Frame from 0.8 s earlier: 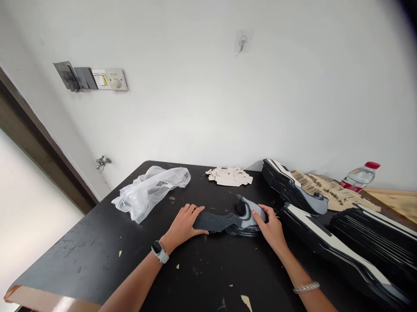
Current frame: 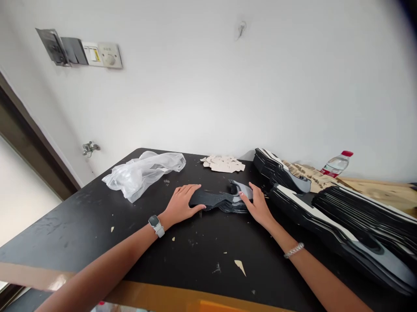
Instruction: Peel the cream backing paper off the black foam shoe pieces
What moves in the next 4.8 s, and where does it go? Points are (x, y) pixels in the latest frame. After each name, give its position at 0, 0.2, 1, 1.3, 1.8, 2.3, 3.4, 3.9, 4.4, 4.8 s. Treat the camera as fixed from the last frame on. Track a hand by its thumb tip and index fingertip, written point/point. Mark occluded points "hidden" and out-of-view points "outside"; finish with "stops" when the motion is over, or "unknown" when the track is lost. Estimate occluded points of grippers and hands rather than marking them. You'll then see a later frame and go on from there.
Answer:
black and grey foam shoe piece: (222, 198) (221, 198) (208, 197) (210, 197) (227, 213) (224, 212) (262, 217) stops
cream adhesive strip: hidden hidden (221, 169) (219, 167) (248, 220) (240, 210) (233, 220) (229, 227) (230, 217) (245, 208)
tan backing paper: hidden hidden hidden hidden hidden hidden hidden hidden (222, 222) (233, 226)
left hand: (205, 206)/(202, 189) (204, 210)/(205, 190) (204, 208)/(204, 195) (202, 204)/(202, 194) (219, 236)/(221, 221) (210, 216)/(212, 205) (214, 216)/(211, 223) (222, 219)/(216, 231) (217, 220)/(212, 229) (225, 242)/(218, 250)
right hand: (243, 193)/(249, 183) (238, 178)/(240, 173) (221, 170)/(221, 165) (221, 167)/(221, 162) (239, 221)/(238, 203) (226, 213)/(230, 205) (220, 227)/(224, 210) (215, 239)/(220, 229) (232, 209)/(234, 225) (255, 190)/(253, 199)

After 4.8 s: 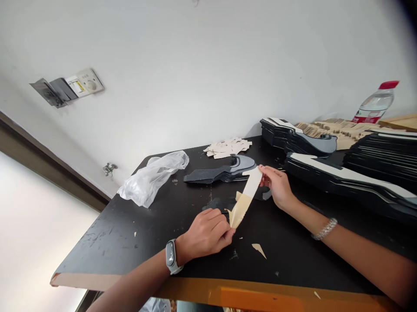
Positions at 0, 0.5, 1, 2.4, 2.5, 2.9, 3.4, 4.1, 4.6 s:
black and grey foam shoe piece: (228, 205) (228, 205) (228, 205) (246, 230) (241, 230) (225, 235) (225, 235) (253, 229) (257, 235)
cream adhesive strip: (250, 190) (272, 181) (281, 179) (246, 174) (241, 182) (215, 186) (226, 202) (261, 211) (243, 247)
tan backing paper: (238, 211) (255, 217) (275, 248) hidden hidden hidden hidden hidden hidden
left hand: (232, 229)/(226, 238) (239, 260)/(232, 269) outside (235, 243)/(236, 225) (231, 234)/(234, 219) (216, 215)/(220, 211) (219, 218)/(222, 218) (234, 241)/(234, 212) (230, 232)/(234, 224)
right hand: (259, 167)/(260, 177) (278, 154)/(280, 165) (286, 153)/(280, 162) (270, 163)/(246, 173) (256, 175)/(241, 179) (222, 221)/(220, 190) (250, 191)/(242, 180) (249, 205)/(269, 214) (242, 240)/(252, 243)

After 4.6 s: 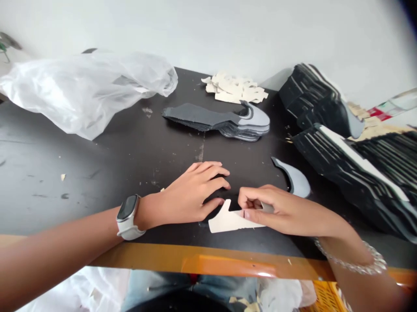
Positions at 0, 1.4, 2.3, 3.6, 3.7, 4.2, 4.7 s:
cream adhesive strip: (238, 221) (234, 214) (236, 213) (235, 216) (234, 215) (242, 212) (242, 212)
left hand: (221, 198)/(228, 190) (219, 181)/(234, 183) (228, 175)/(235, 172) (234, 201)/(240, 177) stops
right hand: (241, 214)/(251, 218) (237, 209)/(249, 217) (237, 207)/(248, 215) (233, 207)/(246, 208) (232, 206)/(247, 200) (256, 202)/(258, 199) (256, 202)/(261, 198)

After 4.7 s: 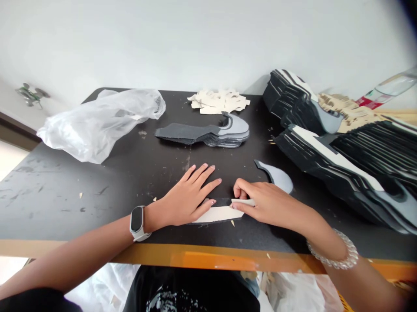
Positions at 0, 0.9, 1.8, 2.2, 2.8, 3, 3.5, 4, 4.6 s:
black and grey foam shoe piece: (229, 205) (229, 205) (229, 205) (229, 205) (229, 205) (229, 205) (229, 207) (294, 188) (360, 167)
cream adhesive strip: (223, 213) (240, 217) (243, 220) (247, 227) (238, 244) (235, 248) (214, 250) (283, 212) (343, 146)
left hand: (214, 202)/(220, 182) (214, 202)/(221, 182) (214, 202)/(222, 181) (219, 224)/(225, 184) (220, 229)/(231, 201) (217, 229)/(233, 202) (215, 233)/(230, 201) (211, 208)/(213, 166) (202, 178)/(202, 147)
right hand: (235, 203)/(240, 199) (245, 201)/(252, 200) (258, 195)/(265, 199) (257, 197)/(266, 199) (254, 200)/(275, 199) (258, 196)/(282, 197) (241, 224)/(245, 201) (277, 193)/(279, 173) (330, 158)/(337, 149)

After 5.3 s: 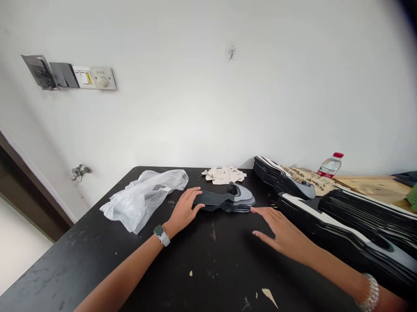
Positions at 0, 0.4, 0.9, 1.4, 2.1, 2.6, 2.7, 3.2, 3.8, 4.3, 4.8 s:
black and grey foam shoe piece: (222, 198) (265, 251) (262, 253) (258, 256) (262, 263) stops
cream adhesive strip: hidden hidden (222, 183) (227, 181) (244, 245) (241, 244) (241, 245) (239, 247) stops
left hand: (203, 203)/(203, 194) (243, 264)/(241, 245) (248, 266)/(243, 252) (248, 268)/(240, 238) (236, 237)/(221, 246) (237, 237)/(234, 251) (237, 238)/(234, 252) (234, 242)/(232, 254) stops
right hand: (257, 231)/(252, 210) (247, 172)/(244, 168) (222, 183)/(221, 179) (228, 183)/(224, 184) (234, 247)/(239, 241) (234, 253)/(242, 253) (234, 253)/(244, 254) (233, 256)/(240, 255) stops

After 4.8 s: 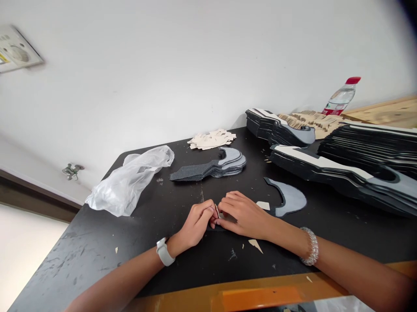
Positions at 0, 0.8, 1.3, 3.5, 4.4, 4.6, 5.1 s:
cream adhesive strip: (222, 213) (222, 215) (222, 216) (245, 163) (227, 214) (231, 222) (231, 223)
right hand: (217, 221)/(224, 219) (222, 214)/(226, 221) (223, 215)/(230, 223) (267, 157)/(261, 162) (231, 207)/(243, 213) (230, 212)/(244, 218) (235, 212)/(244, 220)

